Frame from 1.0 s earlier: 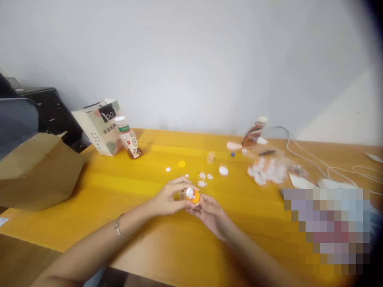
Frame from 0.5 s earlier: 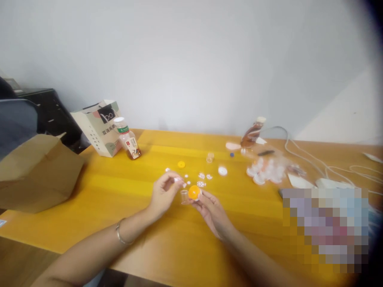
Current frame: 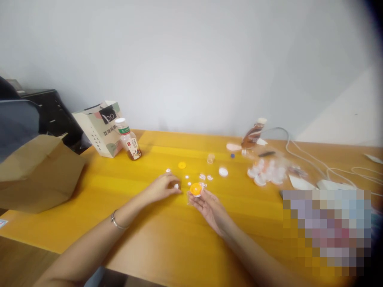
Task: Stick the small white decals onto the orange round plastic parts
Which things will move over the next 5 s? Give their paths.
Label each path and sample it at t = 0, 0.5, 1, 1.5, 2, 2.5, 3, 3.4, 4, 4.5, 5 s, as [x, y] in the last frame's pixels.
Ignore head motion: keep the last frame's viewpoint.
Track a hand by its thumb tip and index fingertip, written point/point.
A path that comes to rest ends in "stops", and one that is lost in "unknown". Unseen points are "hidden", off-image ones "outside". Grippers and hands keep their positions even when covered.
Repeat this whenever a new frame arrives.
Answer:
orange round plastic part: [196, 190] [193, 196] [193, 198] [198, 189] [196, 192] [195, 193] [197, 192] stops
white printed figure decal: [177, 187] [179, 188] [181, 189] [184, 191] [190, 191] [188, 187] [189, 189] [190, 192] stops
left hand: [181, 189]/[183, 183] [195, 203]/[199, 191] [191, 203]/[203, 193] [183, 190]/[181, 191] [187, 191]/[192, 188] [187, 190]/[191, 184] [189, 191]/[187, 188] [191, 194]/[187, 194] [189, 193]/[188, 191] [190, 195]/[190, 192] [191, 195]/[188, 196]
right hand: [201, 191]/[195, 189] [200, 195]/[192, 195] [199, 194]/[192, 199] [205, 189]/[198, 189] [200, 194]/[197, 185] [198, 196]/[195, 187] [201, 196]/[196, 186] [200, 198]/[194, 188] [203, 198]/[198, 186] [205, 193]/[201, 189] [203, 195]/[199, 191]

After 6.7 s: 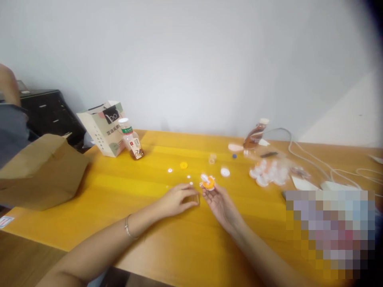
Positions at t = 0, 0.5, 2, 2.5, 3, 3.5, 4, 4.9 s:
orange round plastic part: [209, 184] [206, 185] [200, 198] [201, 192] [200, 196] [198, 201] stops
white printed figure decal: [205, 179] [202, 179] [194, 195] stops
clear plastic dome cover: [196, 199] [192, 179] [193, 194] [193, 189] stops
left hand: [197, 204]/[202, 194] [184, 175]/[190, 173] [194, 190]/[194, 193] [191, 192]/[196, 178] [196, 193]/[197, 190] [195, 188]/[200, 187] [192, 188]/[200, 178] [195, 193]/[198, 185]
right hand: [214, 184]/[210, 182] [212, 185]/[209, 177] [201, 205]/[201, 191] [200, 197]/[200, 185] [198, 201]/[199, 190] [202, 195]/[197, 193] stops

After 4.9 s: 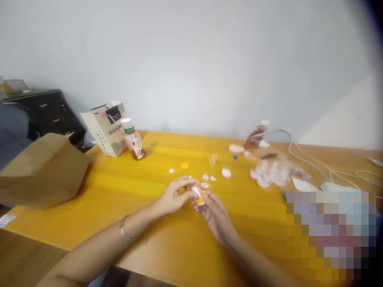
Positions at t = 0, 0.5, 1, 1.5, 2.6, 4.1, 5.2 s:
orange round plastic part: [200, 200] [198, 199] [203, 197] [204, 196] [204, 194] [252, 178] [251, 179]
left hand: [197, 192]/[200, 185] [197, 190]/[199, 182] [197, 188]/[200, 185] [203, 200]/[204, 194] [202, 192]/[204, 188] [195, 197]/[200, 193] [193, 193]/[192, 188]
right hand: [204, 196]/[199, 194] [204, 195]/[199, 194] [205, 198]/[207, 195] [207, 198]/[205, 196] [199, 200]/[206, 186] [243, 173]/[260, 164] [217, 182]/[219, 174]

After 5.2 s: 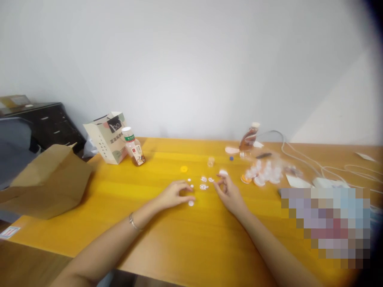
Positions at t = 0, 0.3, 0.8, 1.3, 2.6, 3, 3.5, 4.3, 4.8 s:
orange round plastic part: [184, 169] [183, 169] [191, 197] [192, 204] [194, 201] [194, 202] [194, 201] [194, 200] [193, 197]
left hand: [192, 195]/[192, 191] [184, 173]/[185, 165] [190, 203]/[194, 191] [175, 188]/[176, 187] [191, 200]/[191, 201] [191, 200]/[193, 201] [191, 203]/[193, 202] [188, 205]/[197, 199] [187, 206]/[195, 202]
right hand: [214, 184]/[216, 176] [214, 184]/[213, 179] [212, 185]/[211, 180] [210, 188]/[209, 185] [194, 205]/[191, 199] stops

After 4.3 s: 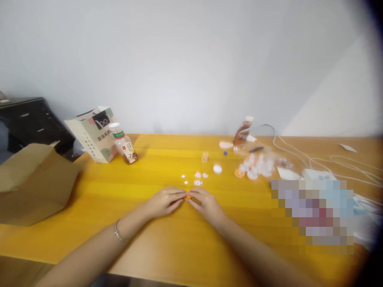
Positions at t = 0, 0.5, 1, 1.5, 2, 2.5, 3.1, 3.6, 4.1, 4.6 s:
orange round plastic part: [188, 196] [187, 193] [188, 194] [191, 191] [194, 186] [195, 185] [196, 185] [193, 188] stops
tiny white decal: [186, 183] [186, 183] [186, 183] hidden hidden hidden [195, 189] [193, 192] stops
left hand: [182, 201]/[191, 195] [181, 202]/[189, 198] [186, 194]/[189, 195] [188, 191]/[191, 187] [187, 182]/[188, 183] [190, 192]/[194, 189] [188, 188]/[194, 186] [183, 177]/[185, 178] [182, 178]/[184, 178] [181, 178]/[181, 179]
right hand: [189, 199]/[185, 196] [190, 201]/[183, 198] [189, 199]/[184, 197] [193, 192]/[193, 187] [196, 188]/[197, 182] [195, 190]/[197, 182] [197, 190]/[198, 183] [194, 191]/[195, 185] stops

